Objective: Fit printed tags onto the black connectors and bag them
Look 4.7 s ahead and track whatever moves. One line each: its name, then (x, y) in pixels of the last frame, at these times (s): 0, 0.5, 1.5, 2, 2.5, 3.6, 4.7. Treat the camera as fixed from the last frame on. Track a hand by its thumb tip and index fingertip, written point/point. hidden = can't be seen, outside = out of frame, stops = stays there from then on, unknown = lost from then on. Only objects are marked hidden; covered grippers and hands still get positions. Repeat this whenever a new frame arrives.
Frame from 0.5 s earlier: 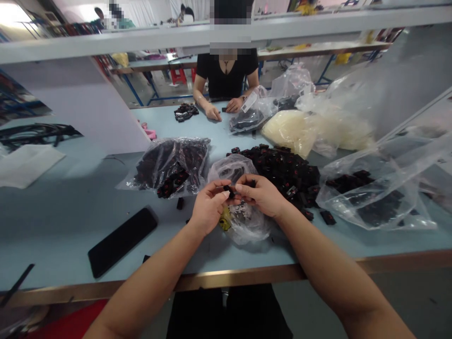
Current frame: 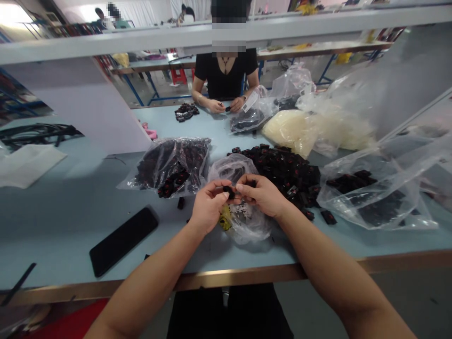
thin black hand tool: (250, 185) (255, 184) (258, 181) (257, 183) (259, 182) (258, 185) hidden
left hand: (231, 194)/(229, 184) (233, 189)/(227, 181) (235, 191)/(227, 184) (236, 193)/(228, 187) (235, 193)/(228, 186) (237, 194)/(230, 187) (225, 182)/(220, 181)
right hand: (233, 186)/(239, 190) (261, 156)/(249, 181) (240, 182)/(244, 186) (240, 185)/(245, 188) (242, 182)/(246, 187) (240, 185)/(244, 190) (269, 156)/(272, 152)

